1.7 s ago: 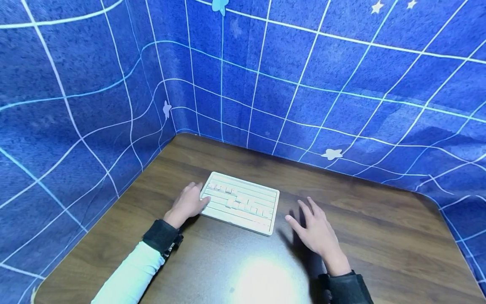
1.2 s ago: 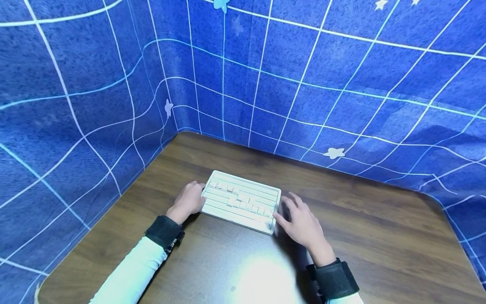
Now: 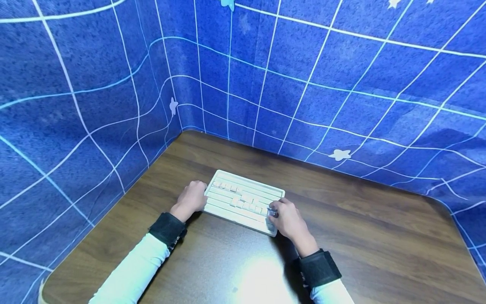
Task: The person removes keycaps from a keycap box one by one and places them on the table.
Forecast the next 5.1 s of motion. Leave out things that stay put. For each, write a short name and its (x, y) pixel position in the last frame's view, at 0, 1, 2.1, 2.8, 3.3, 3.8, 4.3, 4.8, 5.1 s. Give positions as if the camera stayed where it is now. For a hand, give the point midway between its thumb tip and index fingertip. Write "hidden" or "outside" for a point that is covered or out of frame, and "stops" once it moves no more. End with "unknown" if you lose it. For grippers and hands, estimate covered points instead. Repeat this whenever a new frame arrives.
white keycap: (271, 213) (271, 213) (278, 214) (301, 217) (302, 219) (303, 219) hidden hidden hidden
right hand: (264, 213) (264, 215) (271, 215) (296, 217) (297, 219) (297, 219) (290, 215) (274, 210) (266, 209)

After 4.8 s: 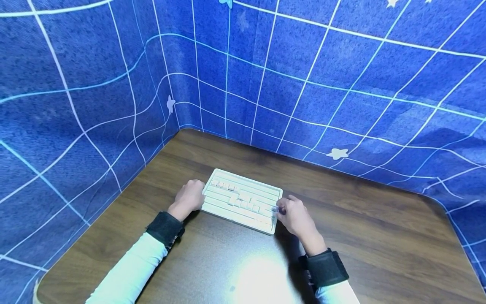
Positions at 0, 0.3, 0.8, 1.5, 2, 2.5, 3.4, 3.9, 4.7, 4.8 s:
white keycap: (263, 209) (263, 209) (263, 209) (262, 209) (262, 209) (266, 209) (292, 211) stops
right hand: (272, 209) (263, 208) (258, 211) (256, 211) (257, 211) (261, 211) (288, 213) stops

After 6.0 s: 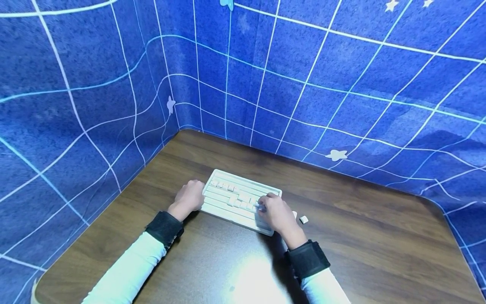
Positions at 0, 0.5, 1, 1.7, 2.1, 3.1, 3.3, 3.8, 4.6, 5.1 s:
white keycap: (256, 208) (256, 208) (256, 208) (255, 208) (256, 208) (261, 209) (267, 208) (284, 210) (286, 214) (286, 214)
right hand: (254, 209) (251, 210) (250, 210) (251, 210) (251, 210) (257, 211) (261, 209) (278, 212) (282, 216) (282, 216)

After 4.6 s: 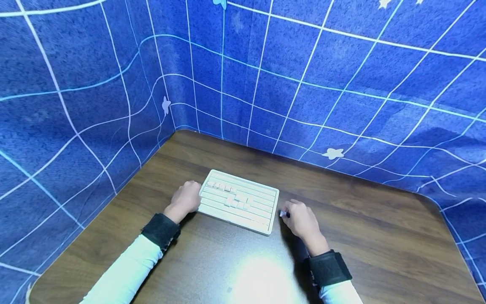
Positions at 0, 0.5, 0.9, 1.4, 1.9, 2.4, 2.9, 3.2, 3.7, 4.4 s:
right hand: (279, 215) (279, 216) (277, 214) (268, 210) (257, 206) (249, 204) (245, 204) stops

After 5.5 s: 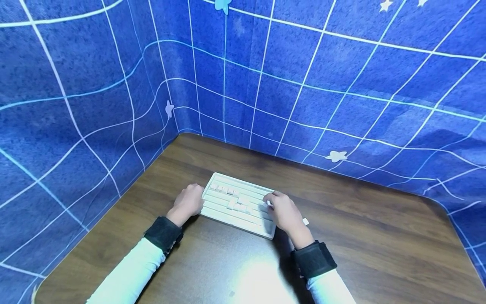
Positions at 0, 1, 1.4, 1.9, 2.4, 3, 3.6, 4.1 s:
white keycap: (269, 203) (284, 206) stops
right hand: (261, 204) (278, 207) (280, 207) (279, 208) (279, 209) (278, 206) (260, 206) (247, 208)

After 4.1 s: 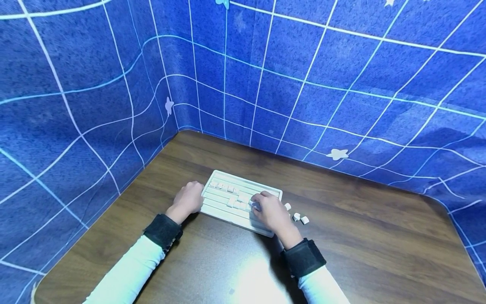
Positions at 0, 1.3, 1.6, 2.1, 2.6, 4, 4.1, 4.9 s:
white keycap: (250, 207) (250, 206) (250, 207) (250, 206) (255, 208) (287, 222) (288, 224) (290, 225)
right hand: (247, 206) (245, 209) (245, 209) (244, 209) (247, 210) (284, 224) stops

